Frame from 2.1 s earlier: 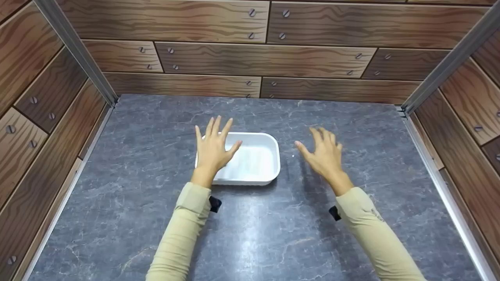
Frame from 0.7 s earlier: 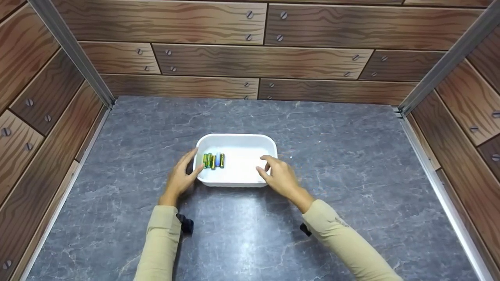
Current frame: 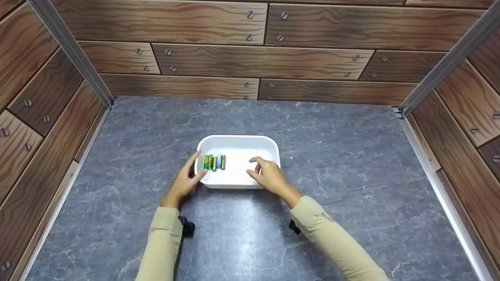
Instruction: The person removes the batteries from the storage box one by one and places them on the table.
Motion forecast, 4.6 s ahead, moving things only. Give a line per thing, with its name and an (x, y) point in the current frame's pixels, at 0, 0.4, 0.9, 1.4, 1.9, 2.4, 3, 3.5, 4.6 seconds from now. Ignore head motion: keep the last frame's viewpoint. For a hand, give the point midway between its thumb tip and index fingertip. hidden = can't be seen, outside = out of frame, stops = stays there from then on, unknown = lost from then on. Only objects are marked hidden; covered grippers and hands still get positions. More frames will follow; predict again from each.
black and gold battery: (223, 162) (223, 162) (223, 162) (223, 162) (224, 168) (227, 170) (227, 170) (232, 170) (257, 171)
right hand: (255, 169) (248, 170) (237, 172) (234, 173) (232, 172) (234, 174) (233, 174) (238, 174) (261, 174)

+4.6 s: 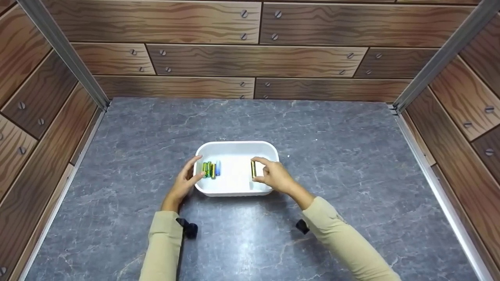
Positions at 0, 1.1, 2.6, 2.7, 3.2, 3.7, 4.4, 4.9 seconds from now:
black and gold battery: (254, 169) (282, 167) (285, 173) stops
right hand: (259, 173) (287, 171) (290, 175) (290, 175) (290, 171) (284, 169) (259, 172) (247, 174)

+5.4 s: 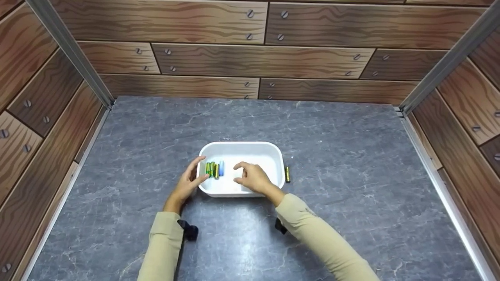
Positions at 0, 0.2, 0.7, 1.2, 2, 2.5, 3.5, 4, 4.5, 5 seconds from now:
light blue battery: (221, 169) (221, 169) (221, 169) (221, 169) (221, 171) (221, 171) (225, 172) (232, 175) (243, 177) (257, 178)
right hand: (242, 177) (242, 178) (238, 176) (235, 175) (230, 174) (230, 174) (233, 176) (239, 178) (249, 180) (263, 182)

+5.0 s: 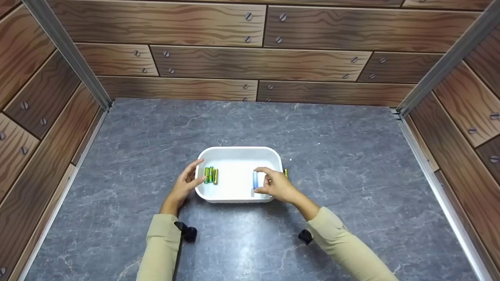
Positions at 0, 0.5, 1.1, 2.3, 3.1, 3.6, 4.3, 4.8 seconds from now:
light blue battery: (255, 180) (270, 176) (285, 174) (296, 176) stops
right hand: (261, 184) (276, 180) (290, 178) (302, 179) (301, 180) (300, 178) (293, 164) (279, 163)

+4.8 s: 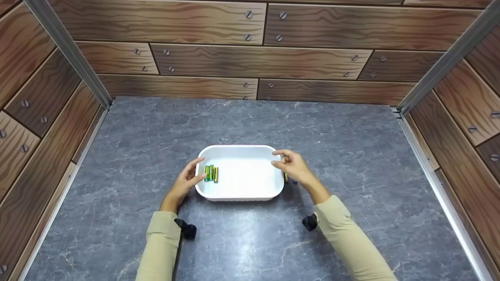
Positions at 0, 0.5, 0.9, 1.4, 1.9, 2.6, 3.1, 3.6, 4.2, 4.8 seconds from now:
black and gold battery: (216, 175) (216, 175) (216, 175) (216, 175) (216, 175) (216, 175) (216, 175) (216, 176) (219, 173) (226, 169)
right hand: (279, 162) (260, 168) (249, 174) (234, 178) (227, 180) (223, 178) (224, 179) (224, 179) (226, 176) (233, 172)

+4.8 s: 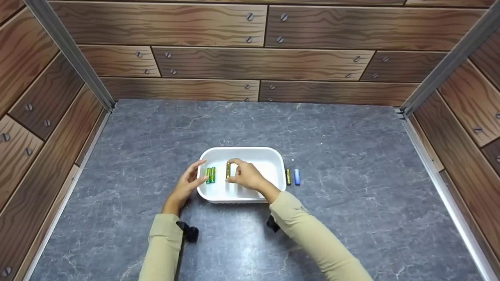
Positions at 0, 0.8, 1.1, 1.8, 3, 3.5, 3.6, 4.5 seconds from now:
black and gold battery: (228, 171) (239, 172) (245, 172) (263, 172) (291, 173) (296, 177) (297, 177) (306, 177)
right hand: (235, 174) (245, 176) (251, 176) (268, 177) (296, 177) (301, 180) (302, 180) (311, 180)

